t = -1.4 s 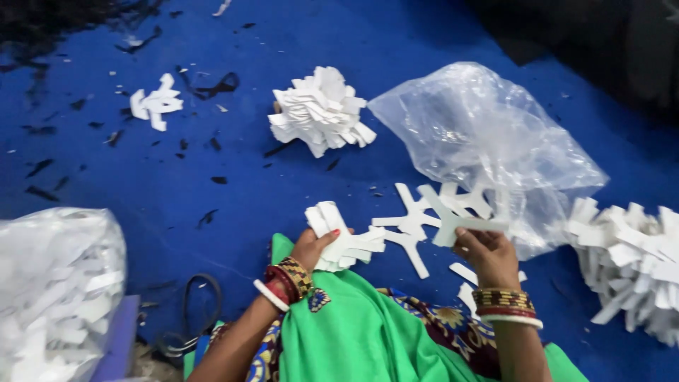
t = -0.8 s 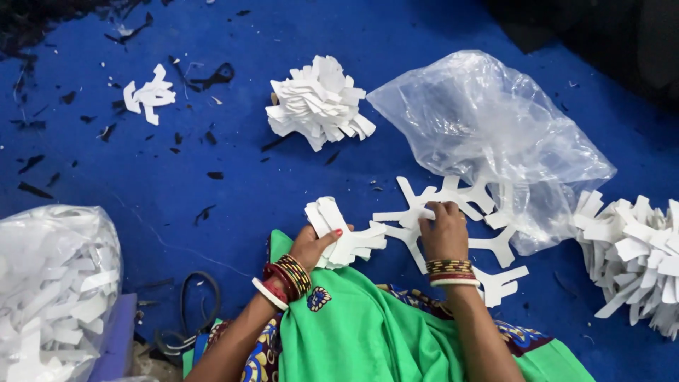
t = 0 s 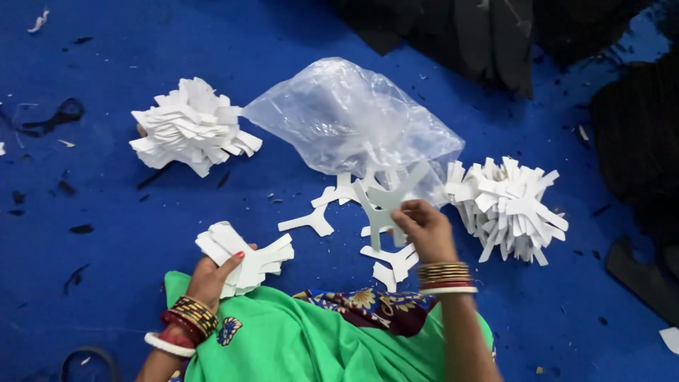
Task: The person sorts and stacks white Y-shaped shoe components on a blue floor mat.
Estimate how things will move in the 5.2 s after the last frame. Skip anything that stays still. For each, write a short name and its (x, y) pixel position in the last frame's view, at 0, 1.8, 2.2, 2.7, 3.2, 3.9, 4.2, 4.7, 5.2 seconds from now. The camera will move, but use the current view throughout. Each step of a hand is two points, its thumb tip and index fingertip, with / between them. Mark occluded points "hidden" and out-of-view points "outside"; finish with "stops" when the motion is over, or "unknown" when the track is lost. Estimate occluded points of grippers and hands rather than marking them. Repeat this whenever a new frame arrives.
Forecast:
white Y-shaped piece: (390, 202) (490, 214) (490, 214) hidden hidden hidden hidden hidden hidden
white Y-shaped piece: (377, 218) (284, 288) (351, 252) (246, 233) (242, 257) hidden hidden hidden hidden
white Y-shaped piece: (316, 220) (316, 220) (316, 220) (316, 220) (292, 217) (294, 229) (234, 265) hidden hidden
white Y-shaped piece: (344, 191) (344, 191) (344, 191) (344, 191) (344, 191) (344, 191) (344, 191) (336, 189) (356, 215)
left hand: (242, 255)/(252, 247) (237, 251)/(245, 240) (235, 249)/(243, 239) (225, 246)/(245, 244) (226, 245)/(242, 241) (225, 244)/(237, 237) (233, 249)/(245, 243) (237, 252)/(245, 243) (240, 255)/(249, 248)
right hand: (395, 214)/(397, 211) (295, 321)/(313, 255) (355, 263)/(355, 239) (259, 256)/(254, 236) (301, 226)/(304, 214) (309, 239)/(309, 237) (270, 262)/(271, 266) (341, 207)/(340, 194) (388, 209)/(385, 199)

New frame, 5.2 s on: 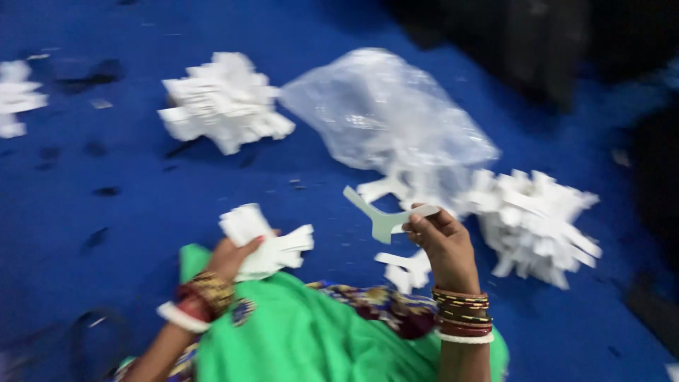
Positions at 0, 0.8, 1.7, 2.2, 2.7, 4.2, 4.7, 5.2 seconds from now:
white Y-shaped piece: (384, 221) (543, 244) (543, 244) (543, 244) (543, 244) hidden hidden hidden
white Y-shaped piece: (393, 186) (393, 186) (346, 223) (353, 229) (357, 232) (552, 238) (569, 251) (630, 254)
left hand: (261, 240)/(269, 234) (256, 246)/(265, 239) (258, 242)/(266, 234) (260, 240)/(270, 234) (265, 245)/(272, 236) (268, 260)/(275, 251) (264, 258)/(268, 247) (265, 257)/(269, 247)
right hand: (419, 220)/(415, 210) (406, 228)/(407, 221) (351, 235)/(356, 217) (354, 238)/(365, 229) (308, 242)/(310, 231) (551, 244)/(565, 239) (556, 260)/(573, 238) (631, 248)/(641, 250)

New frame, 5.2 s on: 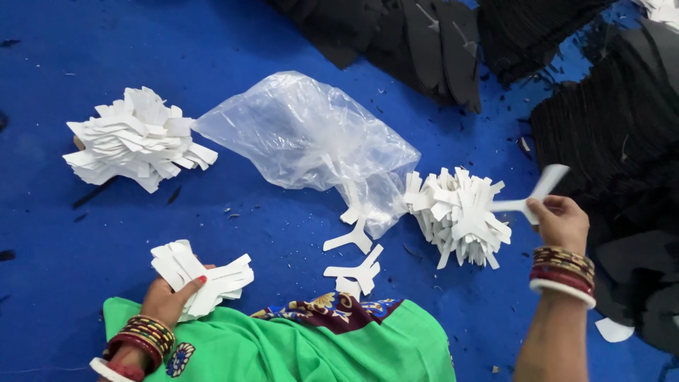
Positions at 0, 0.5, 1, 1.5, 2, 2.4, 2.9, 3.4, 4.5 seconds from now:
white Y-shaped piece: (528, 206) (469, 213) stops
white Y-shaped piece: (358, 236) (358, 236) (358, 236) (358, 236) (358, 236) (358, 236) (321, 239) (317, 220) (283, 239)
white Y-shaped piece: (353, 212) (353, 212) (359, 193) (335, 221) (274, 236) stops
white Y-shaped piece: hidden hidden hidden (340, 221) (305, 225) (216, 278) (212, 280) hidden hidden
right hand: (529, 201)/(538, 201) (420, 213)/(423, 215) (357, 192)/(361, 174) (342, 223)/(347, 212) (310, 224)/(314, 218) (221, 281)/(222, 269) (329, 248)/(328, 238) (327, 214)/(324, 205) (305, 223)/(311, 205)

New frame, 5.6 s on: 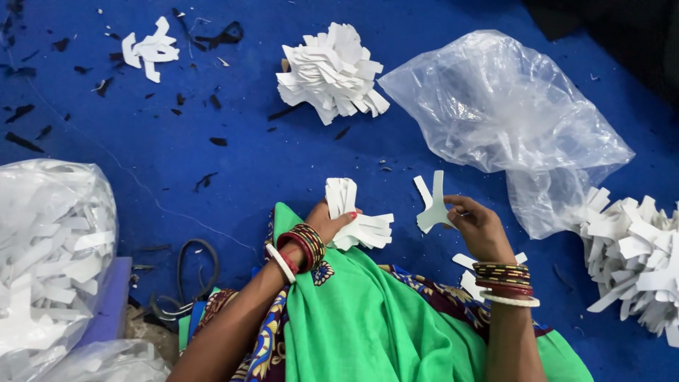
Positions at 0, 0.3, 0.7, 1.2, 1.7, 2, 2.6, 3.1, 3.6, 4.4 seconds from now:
white Y-shaped piece: (483, 268) (483, 268) (483, 268) (504, 268) (466, 221) (450, 216) (450, 216) (450, 216) (450, 216) (443, 215)
white Y-shaped piece: (472, 284) (472, 284) (472, 284) (472, 284) (472, 284) (472, 284) (490, 280) (502, 246) (475, 242) (453, 219)
white Y-shaped piece: (429, 204) (429, 204) (429, 204) (429, 204) (429, 204) (429, 204) (429, 204) (429, 204) (429, 204) (444, 211)
left hand: (353, 214)/(356, 206) (353, 214)/(357, 207) (355, 216)/(361, 213) stops
right hand: (451, 213)/(444, 200) (455, 216)/(448, 204) (483, 222)/(487, 215) (500, 265)/(504, 255) (478, 228)/(476, 223) (489, 262)/(499, 254) (495, 266)/(500, 264) (492, 256)/(494, 253) (474, 253)/(473, 238) (435, 213)/(450, 207)

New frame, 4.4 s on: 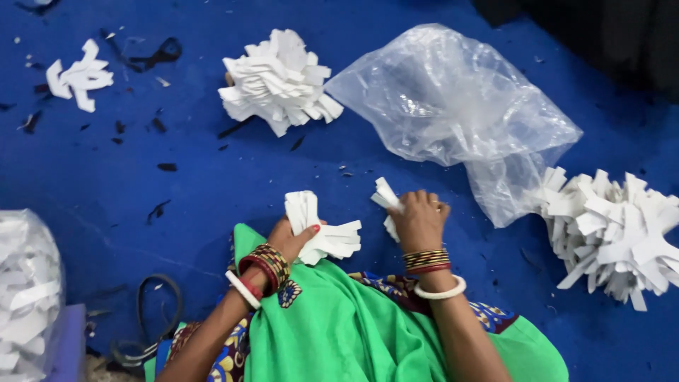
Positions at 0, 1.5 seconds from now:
stack of white Y-shaped pieces: (320, 233) (313, 221)
left hand: (317, 228)/(323, 222) (308, 214)/(316, 208)
right hand: (390, 209)/(403, 200) (433, 215)/(435, 204)

